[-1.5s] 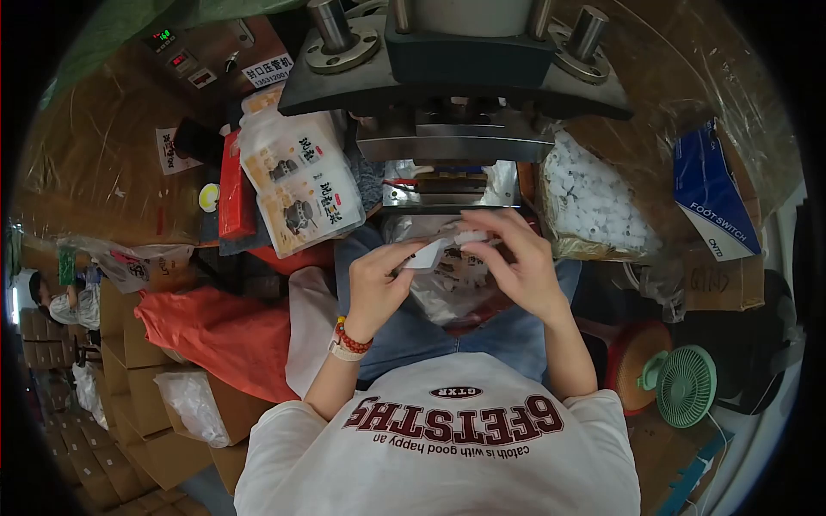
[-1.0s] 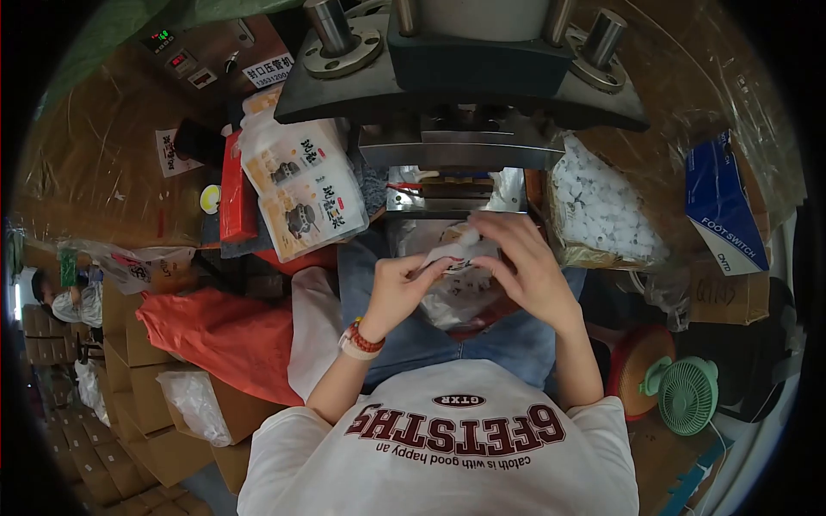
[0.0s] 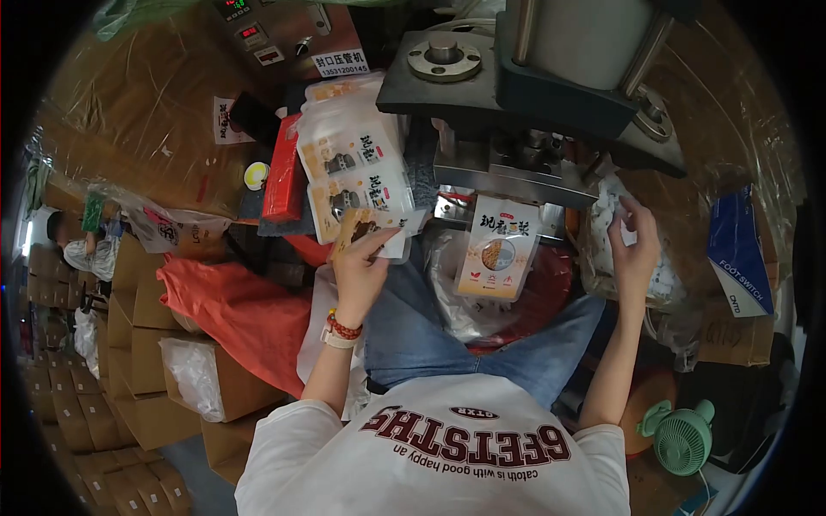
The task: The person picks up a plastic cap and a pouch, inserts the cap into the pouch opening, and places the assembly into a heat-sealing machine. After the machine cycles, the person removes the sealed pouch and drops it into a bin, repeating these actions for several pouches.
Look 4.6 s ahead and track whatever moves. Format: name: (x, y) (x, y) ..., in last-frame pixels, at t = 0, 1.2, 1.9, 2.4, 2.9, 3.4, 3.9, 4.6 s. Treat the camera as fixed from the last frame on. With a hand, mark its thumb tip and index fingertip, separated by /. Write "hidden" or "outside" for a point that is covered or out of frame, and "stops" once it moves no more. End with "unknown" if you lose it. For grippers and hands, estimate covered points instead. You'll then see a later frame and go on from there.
printed plastic pouch: (372, 232) (498, 253) (507, 240) hidden hidden hidden hidden hidden
printed plastic pouch: (359, 199) (359, 199) (423, 252) (433, 265) (497, 253) (500, 247) (500, 247) hidden
printed plastic pouch: hidden hidden (366, 204) (366, 204) (366, 204) (362, 205) (370, 206) (496, 293)
white plastic spout cap: (626, 230) hidden (512, 215) hidden hidden hidden hidden hidden
white plastic spout cap: hidden hidden hidden hidden hidden (601, 234) (525, 272) (518, 237)
left hand: (384, 254)/(395, 232) (495, 217)/(495, 224) (430, 285)/(456, 263) (448, 289)/(472, 267) (501, 211)/(505, 218) (400, 241)/(383, 202) (384, 233)/(393, 214) (495, 272)/(493, 274)
right hand: (618, 219)/(621, 202) (599, 251)/(599, 232) (499, 282)/(485, 261) (509, 299)/(499, 271) (607, 236)/(612, 221) (603, 247)/(607, 226) (522, 282)/(525, 250) (519, 267)/(536, 226)

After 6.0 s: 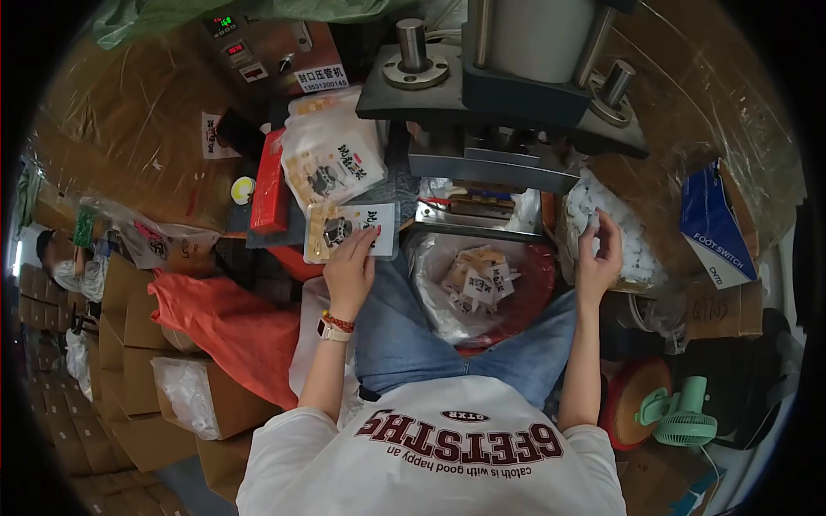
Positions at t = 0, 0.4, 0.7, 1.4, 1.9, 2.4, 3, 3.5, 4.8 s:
printed plastic pouch: (351, 231) (392, 239) (449, 283) (488, 248) (473, 245) (473, 245) hidden hidden hidden
printed plastic pouch: (333, 172) (333, 172) (333, 172) (333, 172) (333, 190) (341, 235) (394, 269) (457, 290) (487, 233)
printed plastic pouch: hidden hidden hidden hidden hidden hidden (332, 191) (332, 191) (414, 250)
white plastic spout cap: (594, 227) (516, 269) (478, 281) hidden hidden hidden hidden hidden hidden
white plastic spout cap: hidden hidden hidden hidden hidden hidden (440, 286) (494, 277) (489, 208)
left hand: (374, 254)/(372, 231) (385, 263)/(392, 244) (428, 292)/(449, 277) (472, 216)/(478, 221) (376, 164)/(345, 131) (372, 259)/(373, 227) (395, 287)/(409, 265) (453, 300)/(465, 283) (410, 273)/(432, 251)
right hand: (585, 227)/(595, 212) (508, 279)/(514, 249) (485, 301)/(480, 272) (497, 423)/(497, 428) (564, 259)/(560, 236) (587, 227)/(590, 208) (443, 295)/(458, 283) (476, 310)/(491, 279) (478, 291)/(467, 268)

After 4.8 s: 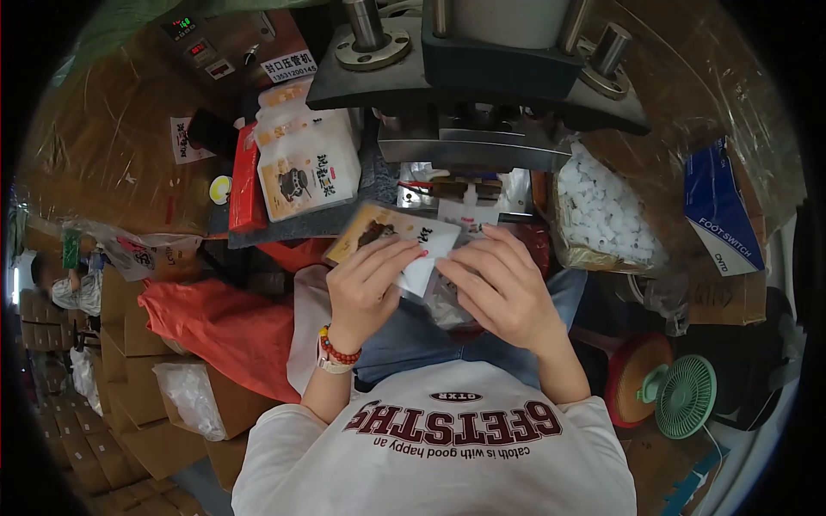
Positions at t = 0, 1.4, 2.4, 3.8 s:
printed plastic pouch: (392, 243) (459, 235) hidden hidden
printed plastic pouch: (307, 179) (368, 242) (466, 231) hidden
printed plastic pouch: hidden (307, 179) (307, 179) (469, 272)
white plastic spout cap: hidden hidden (566, 202) (482, 226)
left hand: (390, 268)/(411, 243) (370, 264)/(383, 240) (448, 205)/(451, 207) (462, 270)/(463, 262)
right hand: (462, 285)/(447, 264) (501, 257)/(498, 229) (565, 210)/(565, 194) (485, 253)/(489, 221)

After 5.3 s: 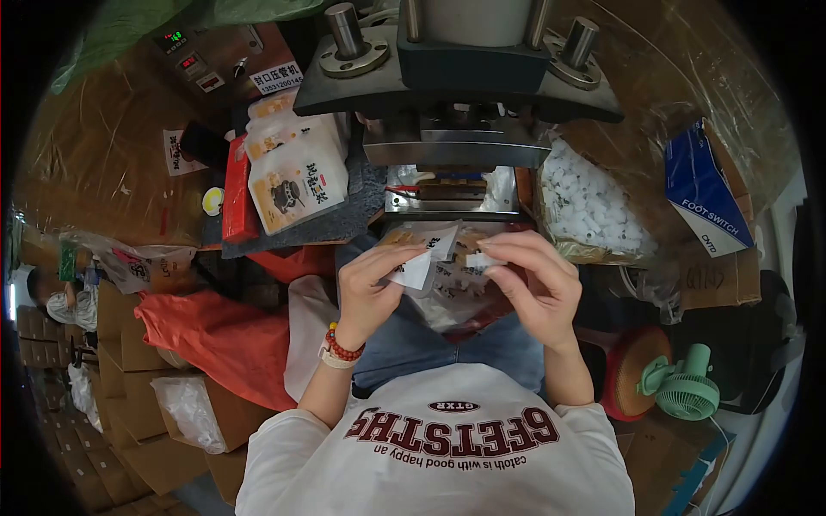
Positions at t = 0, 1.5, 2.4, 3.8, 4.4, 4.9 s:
printed plastic pouch: (416, 252) (456, 224) hidden hidden hidden hidden
printed plastic pouch: (298, 190) (345, 227) (450, 235) hidden hidden hidden
printed plastic pouch: hidden (297, 188) (297, 188) (451, 230) (449, 227) hidden
printed plastic pouch: hidden hidden hidden (298, 191) (330, 235) (440, 269)
white plastic spout cap: hidden hidden hidden (557, 197) (523, 208) (459, 243)
left hand: (397, 274)/(419, 250) (343, 256)/(352, 229) (446, 201)/(451, 209) (449, 198)/(454, 203) (333, 259)/(340, 232) (434, 286)/(439, 278)
right hand: (488, 274)/(486, 249) (479, 246)/(487, 229) (551, 205)/(553, 189) (559, 203)/(564, 188) (520, 217)/(526, 193) (460, 270)/(459, 223)

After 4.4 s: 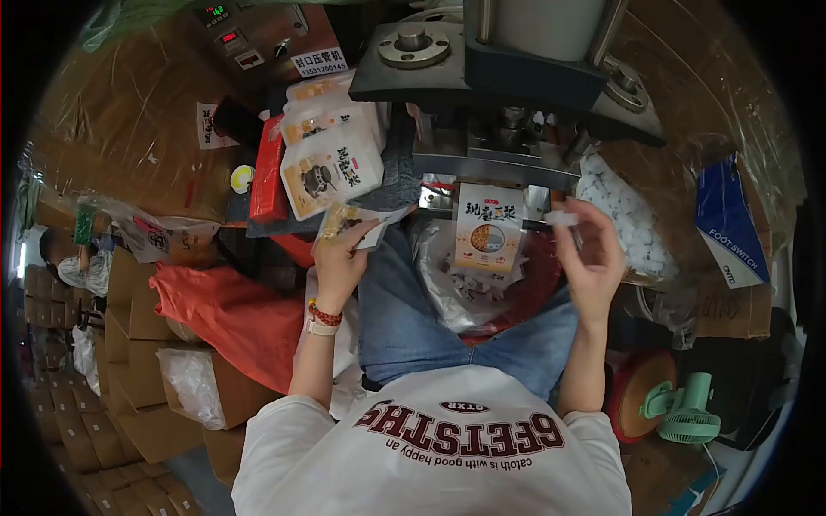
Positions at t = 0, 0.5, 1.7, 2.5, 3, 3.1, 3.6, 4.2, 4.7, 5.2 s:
printed plastic pouch: (361, 224) (472, 270) (502, 261) (502, 261) (502, 261) (502, 261) (502, 261) hidden hidden hidden
printed plastic pouch: (332, 174) (332, 174) (449, 281) (446, 306) (452, 319) (449, 309) (460, 263) (470, 265) (487, 240) (488, 232)
white plastic spout cap: (561, 219) (498, 247) hidden hidden hidden hidden hidden hidden hidden hidden
white plastic spout cap: hidden hidden (600, 232) (558, 203) (537, 190) (536, 199) (533, 326) (495, 246) hidden hidden
left hand: (363, 249)/(372, 223) (463, 287)/(469, 279) (430, 252)/(439, 251) (437, 280)/(443, 278) (446, 298)/(452, 299) (443, 290)/(449, 291) (434, 283)/(457, 262) (470, 284)/(478, 275) (485, 206)/(491, 213) (349, 61)/(354, 56)
right hand: (558, 228)/(566, 205) (495, 273)/(500, 227) (610, 235)/(607, 220) (535, 276)/(534, 264) (534, 210)/(536, 197) (539, 221)/(542, 206) (541, 323)/(529, 305) (498, 257)/(504, 238) (605, 251)/(605, 243) (602, 209)/(601, 204)

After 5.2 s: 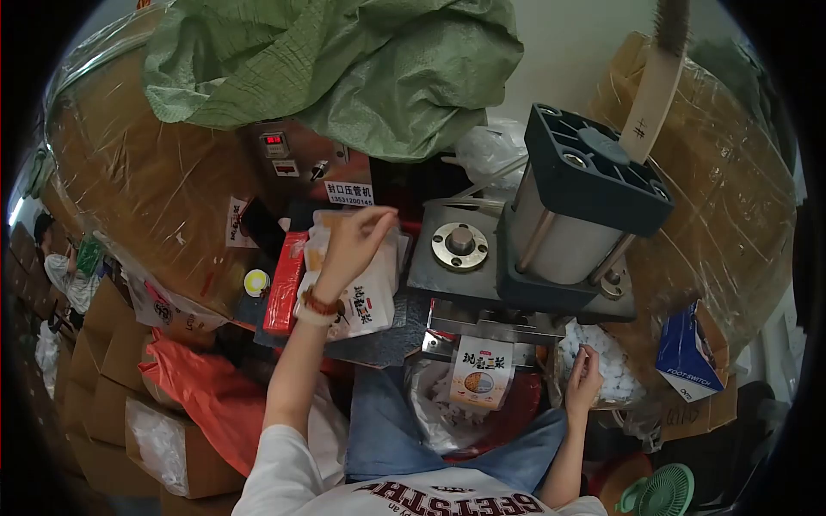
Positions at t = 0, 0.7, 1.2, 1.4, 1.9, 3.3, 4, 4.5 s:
printed plastic pouch: (351, 310) (351, 310) (351, 310) (351, 310) (351, 310) (351, 310) (354, 332) (384, 371)
left hand: (388, 218)/(392, 211) (452, 198)/(436, 192) (484, 164)/(482, 154) (482, 158)/(486, 156) (481, 156)/(478, 156) outside (399, 370)/(385, 337) (380, 390)/(389, 375)
right hand: (579, 353)/(579, 349) (579, 348)/(579, 346) (578, 349)/(577, 348) (578, 349)/(576, 351) (577, 355)/(576, 356) (587, 353)/(587, 346) (472, 461)/(467, 458) (502, 439)/(508, 414)

